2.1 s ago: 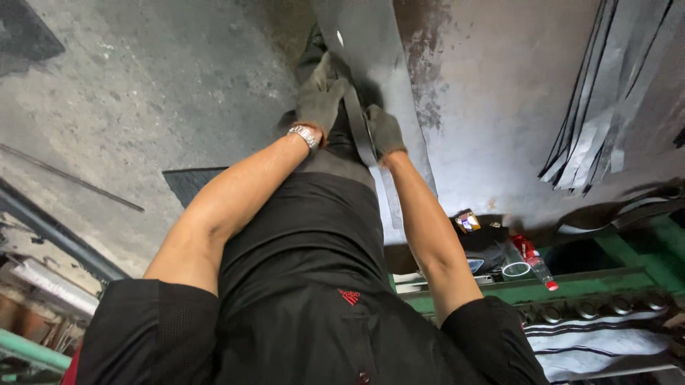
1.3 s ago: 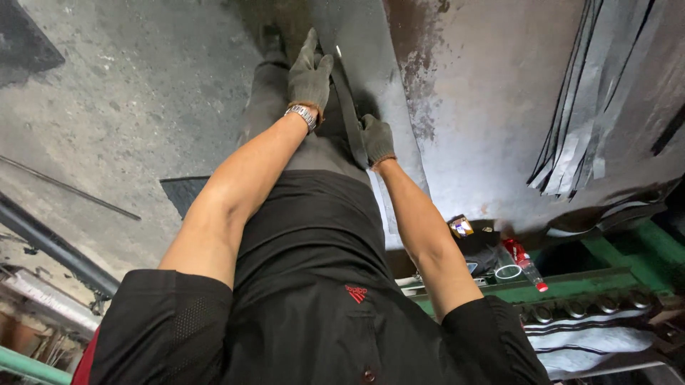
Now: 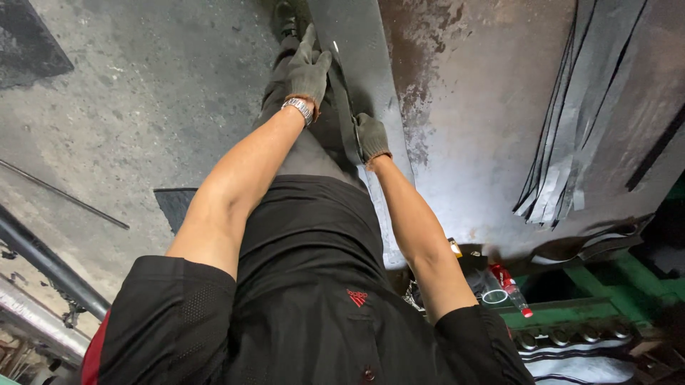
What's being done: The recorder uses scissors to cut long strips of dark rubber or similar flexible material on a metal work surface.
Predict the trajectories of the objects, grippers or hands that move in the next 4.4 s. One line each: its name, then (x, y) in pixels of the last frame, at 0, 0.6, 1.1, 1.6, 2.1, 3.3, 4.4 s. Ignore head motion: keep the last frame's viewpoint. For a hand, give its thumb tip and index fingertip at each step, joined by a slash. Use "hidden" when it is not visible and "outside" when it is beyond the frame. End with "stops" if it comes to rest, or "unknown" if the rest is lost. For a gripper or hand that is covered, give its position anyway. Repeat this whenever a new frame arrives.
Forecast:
black-handled metal scissors: (351, 103) (351, 98) (352, 88) (352, 97) (357, 97) (352, 98) (354, 76)
narrow dark rubber strip: (345, 115) (346, 111) (347, 107) (348, 111) (351, 107) (348, 108) (351, 95)
left hand: (326, 55)/(309, 25) (328, 61)/(314, 32) (336, 68)/(320, 42) (333, 53)/(317, 26) (337, 63)/(322, 34) (332, 50)/(321, 17) (338, 29)/outside
right hand: (352, 117)/(357, 121) (352, 114)/(360, 118) (354, 102)/(359, 108) (356, 111)/(360, 114) (362, 110)/(363, 113) (361, 112)/(359, 118) (352, 94)/(362, 103)

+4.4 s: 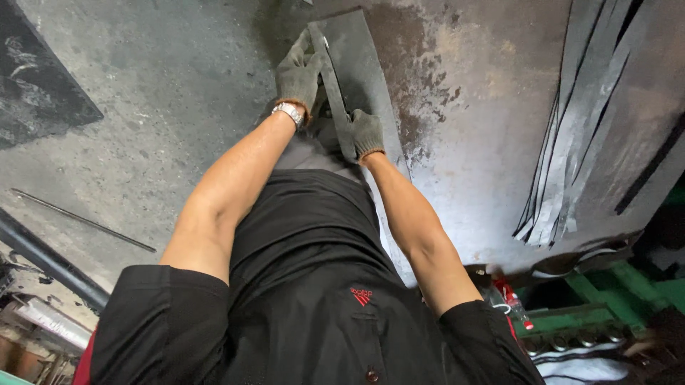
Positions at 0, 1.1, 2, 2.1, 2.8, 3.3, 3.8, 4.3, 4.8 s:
black-handled metal scissors: (341, 96) (348, 76) (328, 107) (328, 107) (328, 107) (328, 107) (389, 123) (371, 260) (355, 305)
long dark rubber sheet: (372, 102) (372, 102) (372, 102) (372, 102) (372, 102) (418, 217) (410, 208) (353, 182) (326, 166)
narrow dark rubber strip: (338, 115) (340, 94) (369, 96) (370, 91) (513, 162) hidden hidden hidden hidden
left hand: (320, 55)/(308, 27) (323, 52)/(311, 25) outside outside outside (405, 140)/(422, 117) (369, 127)/(375, 112) (364, 256)/(375, 245) (351, 243)/(390, 229)
right hand: (342, 114)/(352, 120) (349, 97)/(363, 101) (390, 196)/(383, 189) (410, 231)/(405, 225) (480, 275)/(495, 286) (418, 213)/(437, 222) (405, 218)/(402, 216) (361, 261)/(373, 246) (349, 321)/(357, 312)

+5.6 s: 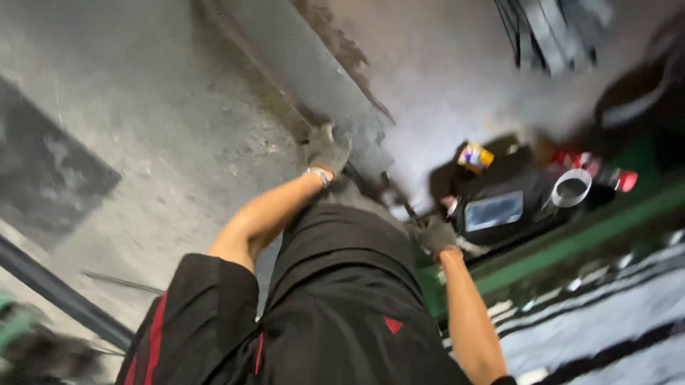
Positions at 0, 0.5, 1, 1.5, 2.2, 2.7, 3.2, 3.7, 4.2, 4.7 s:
black-handled metal scissors: (405, 203) (388, 182) (368, 167) (357, 155) (355, 151) (355, 153) (345, 141) stops
long dark rubber sheet: (310, 80) (315, 75) (327, 87) (325, 88) (319, 83) (317, 82) (300, 69) (292, 69) (281, 65) (264, 39)
left hand: (349, 141)/(331, 124) (328, 122)/(324, 129) (333, 123)/(332, 129) (333, 125)/(334, 130) (332, 125)/(334, 129) (328, 128)/(334, 129) (328, 128)/(336, 134) (326, 131)/(322, 129) (321, 126)/(306, 111) (322, 126)/(308, 111)
right hand: (406, 226)/(421, 226) (390, 201)/(411, 205) (376, 188)/(384, 198) (367, 174)/(371, 184) (357, 170)/(374, 181) (356, 174)/(372, 177) (350, 160)/(357, 173) (345, 160)/(360, 173) (344, 166)/(360, 172) (342, 160)/(357, 168)

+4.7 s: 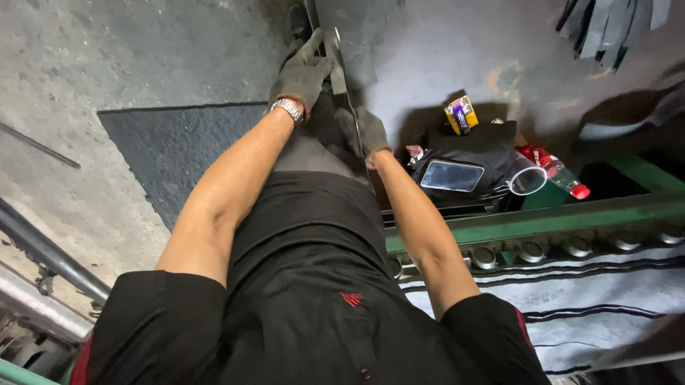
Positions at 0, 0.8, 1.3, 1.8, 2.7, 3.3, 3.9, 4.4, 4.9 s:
black-handled metal scissors: (348, 91) (342, 77) (345, 77) (345, 56) (348, 74) (356, 58) (353, 51) (352, 49) (349, 31)
narrow dark rubber strip: (337, 79) (337, 83) (339, 83) (341, 78) (341, 88) (351, 76) (352, 74) (354, 67) (355, 65)
left hand: (331, 63)/(316, 30) (324, 41)/(306, 8) (325, 41)/(311, 9) (330, 54)/(316, 20) (328, 38)/(311, 1) (339, 43)/(322, 5) (333, 29)/outside (334, 18)/outside (339, 32)/outside
right hand: (338, 111)/(350, 122) (344, 102)/(350, 109) (346, 102)/(343, 111) (345, 85)/(350, 90) (350, 97)/(358, 101) (362, 81)/(362, 91) (350, 80)/(358, 86) (349, 88)/(351, 68) (361, 57)/(356, 70)

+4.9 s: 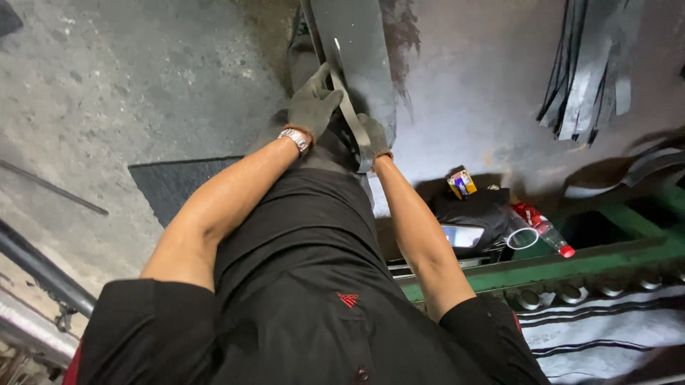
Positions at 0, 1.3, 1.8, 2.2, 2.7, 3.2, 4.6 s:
black-handled metal scissors: (349, 94) (348, 86) (344, 92) (346, 83) (339, 76) (340, 81) (337, 71)
narrow dark rubber strip: (353, 120) (355, 129) (352, 131) (357, 132) (352, 133) (353, 134) (356, 129)
left hand: (340, 94)/(324, 62) (338, 84)/(319, 56) (325, 65)/(309, 30) (327, 80)/(314, 44) (313, 54)/(295, 24) (314, 52)/(295, 18) (324, 68)/(306, 35)
right hand: (359, 115)/(355, 125) (348, 116)/(355, 121) (343, 125)/(353, 128) (349, 117)/(350, 124) (345, 116)/(349, 118) (346, 123)/(352, 123) (328, 98)/(342, 118)

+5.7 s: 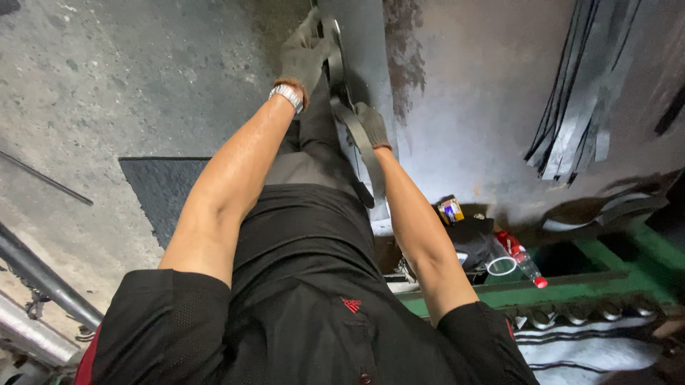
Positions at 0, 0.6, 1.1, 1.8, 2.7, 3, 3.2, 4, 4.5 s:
black-handled metal scissors: (346, 73) (350, 63) (346, 63) (350, 66) (425, 133) (372, 106) (371, 109) (362, 92) (362, 95)
narrow dark rubber strip: (355, 128) (364, 125) (354, 122) (361, 131) (368, 119) (356, 106) (357, 109) (359, 120) (356, 112)
left hand: (331, 36)/(317, 2) (340, 63)/(322, 29) (327, 32)/outside (349, 79)/(339, 64) (349, 58)/(345, 53) (349, 67)/(351, 67) (354, 81)/(353, 85) (352, 119)/(347, 123) (347, 70)/(342, 63)
right hand: (336, 105)/(352, 124) (344, 93)/(353, 104) (346, 99)/(357, 103) (341, 107)/(361, 113) (408, 149)/(423, 154) (369, 133)/(373, 140) (362, 134)/(367, 143) (362, 124)/(364, 127) (354, 128)/(365, 126)

